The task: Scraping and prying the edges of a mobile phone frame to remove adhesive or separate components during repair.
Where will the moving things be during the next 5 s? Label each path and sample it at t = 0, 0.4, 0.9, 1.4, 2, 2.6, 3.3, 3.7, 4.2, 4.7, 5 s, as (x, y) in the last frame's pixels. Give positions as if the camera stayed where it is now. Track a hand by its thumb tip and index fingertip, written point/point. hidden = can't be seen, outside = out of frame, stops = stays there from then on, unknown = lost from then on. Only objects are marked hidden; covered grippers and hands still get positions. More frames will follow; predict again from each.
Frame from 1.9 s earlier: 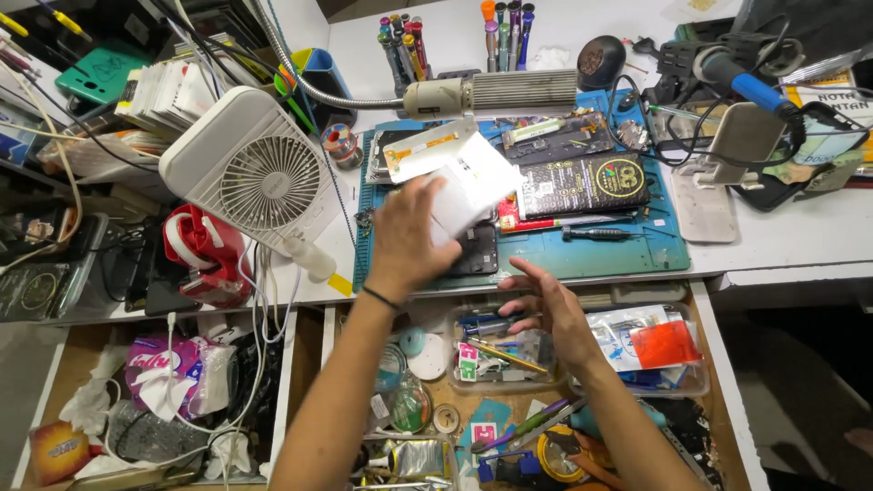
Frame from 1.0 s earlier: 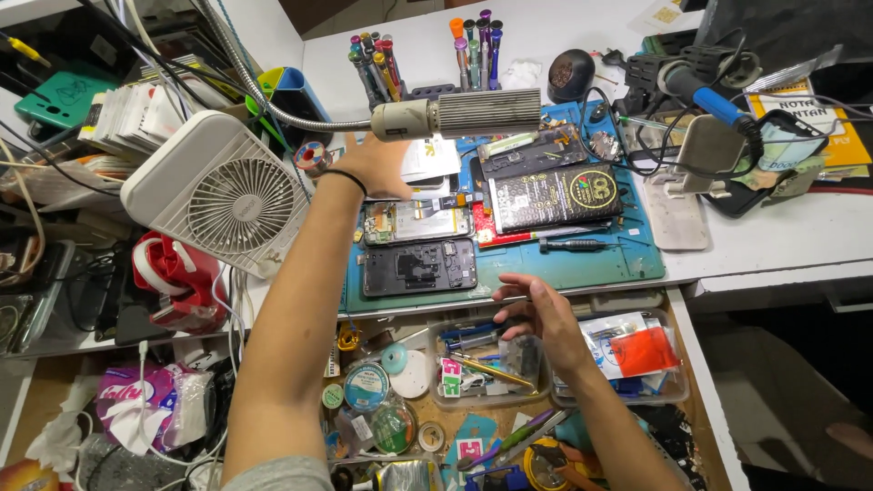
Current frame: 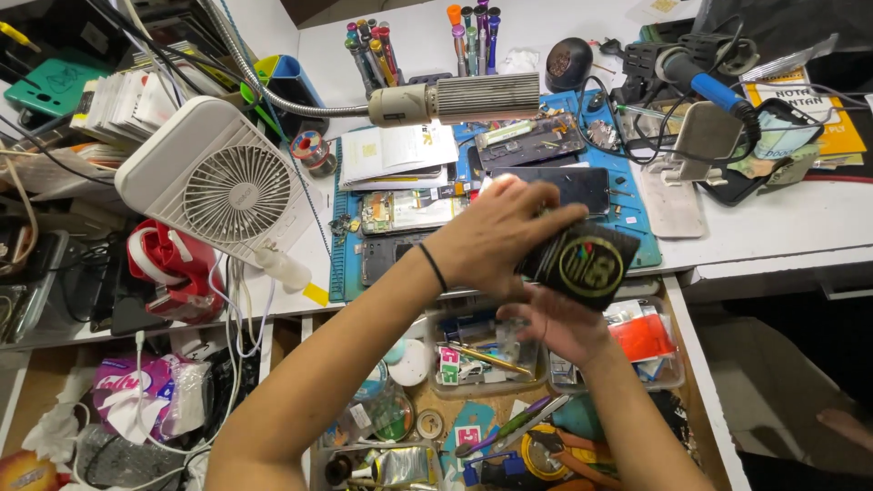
black and gold screen box: (562, 248) (560, 281) (579, 273) (582, 274) (594, 286) (549, 299) (553, 296) (558, 292) (603, 279) (717, 263) (704, 244)
phone frame: hidden hidden hidden hidden (544, 353) (510, 390) (518, 389) (517, 386) (526, 391) (475, 343) (474, 342)
yellow-edged phone battery: hidden hidden hidden hidden hidden hidden (518, 387) (516, 391) (522, 399) (472, 355) (473, 352)
small charging circuit board: hidden hidden hidden hidden hidden hidden (508, 379) (500, 390) (503, 406) (457, 366) (459, 365)
motherboard with copper shield: hidden hidden hidden hidden hidden hidden hidden hidden (556, 341) (486, 291) (485, 288)
left hand: (531, 292)/(589, 206) (489, 312)/(547, 257) (531, 327)/(541, 316) (532, 320)/(536, 322) (523, 373)/(525, 370) (502, 374)/(546, 370) (489, 349)/(562, 363) (489, 350)/(564, 362) (495, 363)/(576, 383) (440, 333)/(509, 327) (440, 333)/(508, 320)
right hand: (555, 279)/(508, 273) (610, 264)/(534, 247) (622, 271)/(581, 229) (619, 279)/(594, 233) (640, 267)/(575, 236) (643, 272)/(561, 245) (598, 261)/(543, 234) (607, 259)/(551, 228) (665, 250)/(612, 217) (761, 272)/(740, 246) (735, 248)/(746, 267)

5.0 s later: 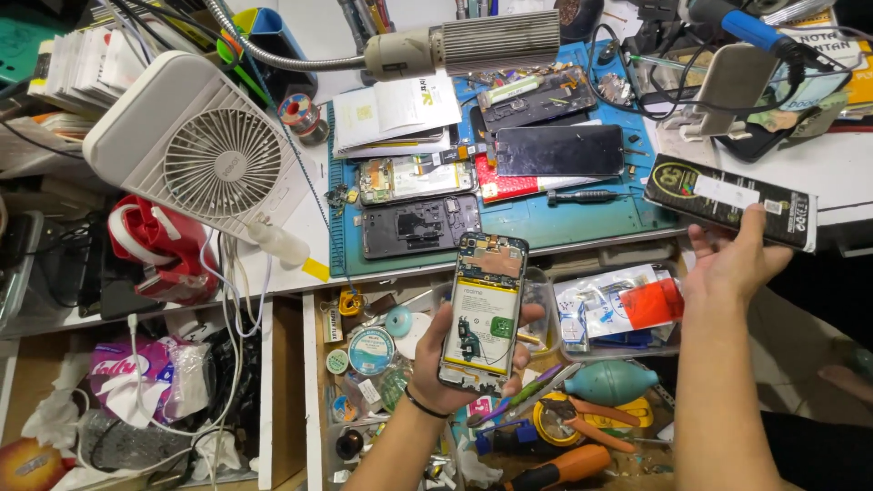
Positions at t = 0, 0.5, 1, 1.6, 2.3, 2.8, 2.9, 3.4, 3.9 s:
black and gold screen box: (730, 202) (694, 187) stops
phone frame: (483, 314) (474, 308) (473, 294) (496, 283) (505, 276) (507, 275) (504, 280) (488, 293) (495, 290)
yellow-edged phone battery: (482, 325) (473, 319) (475, 306) (496, 295) (505, 286) (505, 286) (502, 291) (486, 305) (488, 303)
small charging circuit board: (468, 338) (462, 334) (466, 323) (486, 312) hidden hidden hidden hidden hidden
motherboard with copper shield: (492, 258) (479, 254) (468, 243) (496, 230) (508, 223) (513, 223) (508, 228) (485, 242) (501, 245)
left hand: (447, 307)/(518, 290) (440, 301)/(506, 275) (442, 294)/(486, 282) (448, 291)/(468, 330) (495, 330)/(483, 328) (505, 331)/(484, 307) (490, 326)/(472, 296) (497, 323)/(481, 293) (498, 318)/(493, 306)
right hand: (754, 207)/(763, 226) (762, 232)/(767, 240) (499, 278)/(483, 252) (492, 269)/(465, 268) (521, 260)/(477, 252) (537, 250)/(478, 249) (534, 251)/(474, 247) (523, 264)/(456, 270) (529, 279)/(473, 259)

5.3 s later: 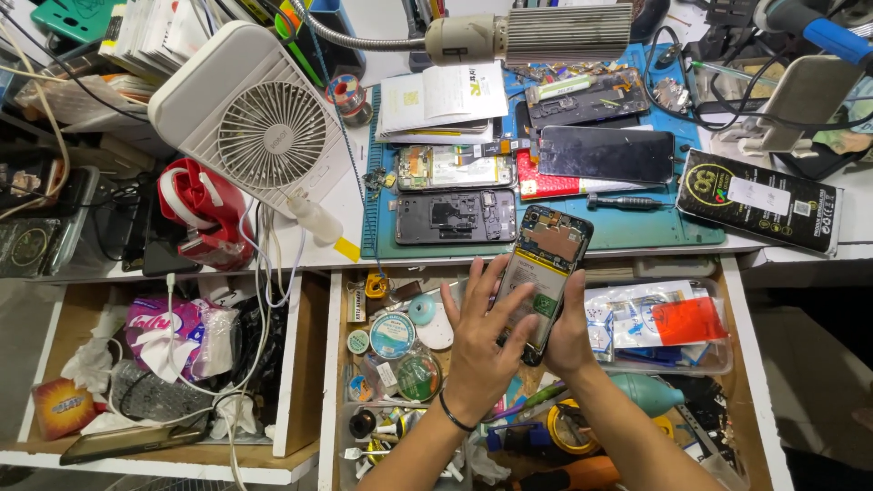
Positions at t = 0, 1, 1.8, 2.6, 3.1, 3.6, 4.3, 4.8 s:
phone frame: (540, 282) (537, 288) (544, 281) (568, 268) (588, 259) (610, 252) (608, 252) (599, 254)
yellow-edged phone battery: (531, 296) (539, 289) (504, 276) (448, 220) (448, 224) (441, 233) stops
motherboard with copper shield: (554, 236) (546, 241) (560, 233) (592, 217) (615, 210) (638, 205) (637, 203) (624, 203)
black plastic board cover: (454, 217) (454, 217) (454, 217) (454, 217) (454, 217) (490, 213) (479, 217) (500, 214)
left hand: (534, 318)/(534, 284) (515, 305)/(516, 315) (473, 286)/(481, 260) (430, 242)/(450, 210) (437, 254)/(449, 209) (478, 219)/(506, 203) (479, 196)/(474, 205) (487, 190)/(501, 187)
right hand: (583, 275)/(518, 250) (573, 275)/(511, 261) (527, 268)/(521, 253) (598, 249)/(531, 238) (634, 240)/(554, 227) (673, 236)/(576, 218) (667, 237)/(572, 220) (665, 235)/(561, 223)

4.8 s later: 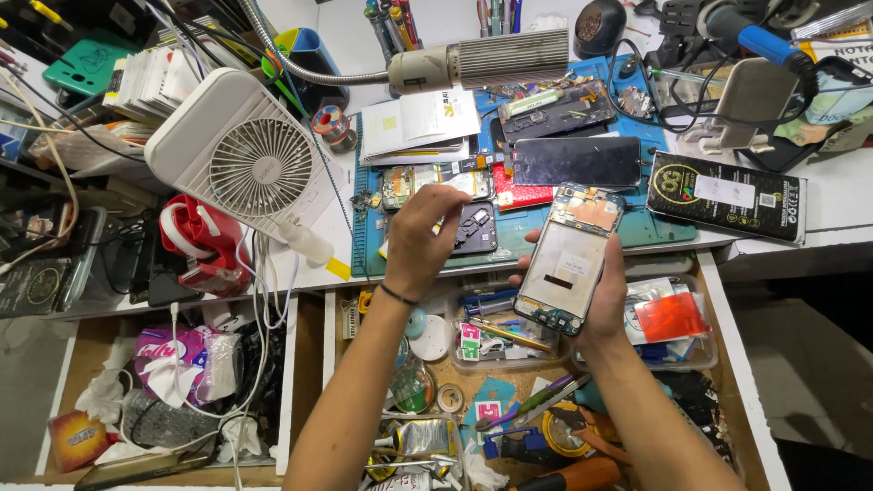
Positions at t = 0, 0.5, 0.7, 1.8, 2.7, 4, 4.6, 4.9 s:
phone frame: (569, 258) (520, 289) (520, 291) (524, 292) (525, 283) stops
motherboard with copper shield: (588, 209) (518, 240) (520, 243) (523, 239) (402, 209) (353, 214) (389, 235) (398, 240)
left hand: (462, 204)/(474, 201) (510, 266)/(513, 206) (499, 262)/(534, 195) (496, 262)/(548, 222) (401, 233)/(409, 141) (354, 235)/(346, 162) (394, 252)/(385, 191) (400, 258)/(387, 199)
right hand: (626, 236)/(533, 231) (557, 258)/(511, 263) (546, 264)/(494, 258) (546, 264)/(492, 262) (548, 248)/(487, 258) (554, 246)/(491, 256) (556, 242)/(487, 255) (558, 241)/(487, 255)

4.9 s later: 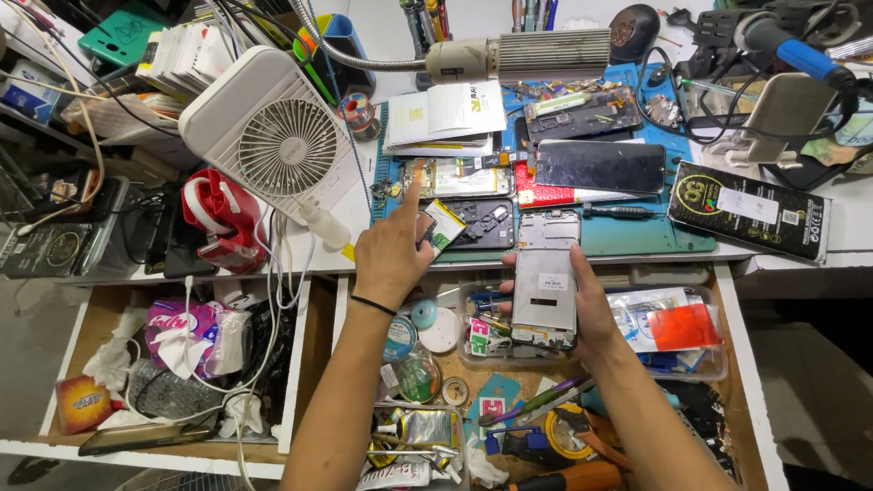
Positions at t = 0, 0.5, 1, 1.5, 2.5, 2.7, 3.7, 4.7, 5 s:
phone frame: (547, 280) (548, 280) (551, 277) (564, 277) (558, 258) (567, 263) (660, 261) stops
orange and black rotary tool: (577, 480) (577, 480) (577, 480) (577, 480) (577, 480) (577, 480) (577, 480) (467, 429) (449, 406)
left hand: (420, 245)/(413, 185) (424, 240)/(404, 185) (390, 202)/(384, 165) (575, 363)/(503, 265) (499, 299)/(514, 284) (510, 300)/(533, 288) (469, 297)/(477, 270) (500, 462)/(485, 421) (478, 428)/(469, 375)
right hand: (582, 238)/(508, 248) (581, 237)/(509, 246) (586, 240)/(518, 243) (607, 246)/(533, 234) (573, 266)/(544, 239) (560, 275)/(538, 229) (696, 265)/(628, 232) (719, 264)/(633, 226) (720, 263)/(634, 224)

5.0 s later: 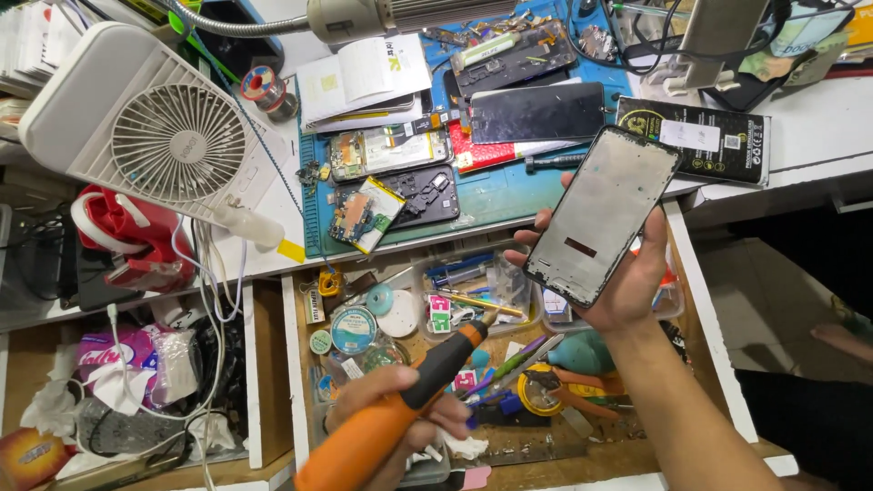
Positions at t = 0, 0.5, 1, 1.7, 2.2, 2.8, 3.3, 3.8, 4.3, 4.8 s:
phone frame: (602, 215) (625, 212) (587, 250) (505, 337) (530, 327) (562, 290) (559, 294) (553, 293) stops
orange and black rotary tool: (389, 416) (464, 308) (430, 294) (420, 345) (454, 351) (449, 291) (433, 284) (436, 290) (431, 294) (438, 302)
left hand: (422, 434)/(407, 378) (482, 347)/(423, 257) (478, 321)/(461, 292) (464, 357)/(434, 333) (466, 322)/(450, 331) (470, 339)/(448, 265) (455, 329)/(423, 254) (455, 334)/(421, 252) (460, 340)/(416, 255) (442, 316)/(440, 269)
right hand: (656, 212)/(567, 180) (670, 235)/(599, 177) (582, 291)/(581, 197) (514, 387)/(495, 252) (543, 345)/(524, 298) (574, 265)/(514, 209) (571, 250)/(506, 210) (560, 235)/(502, 218) (558, 237)/(500, 222) (564, 229)/(510, 217)

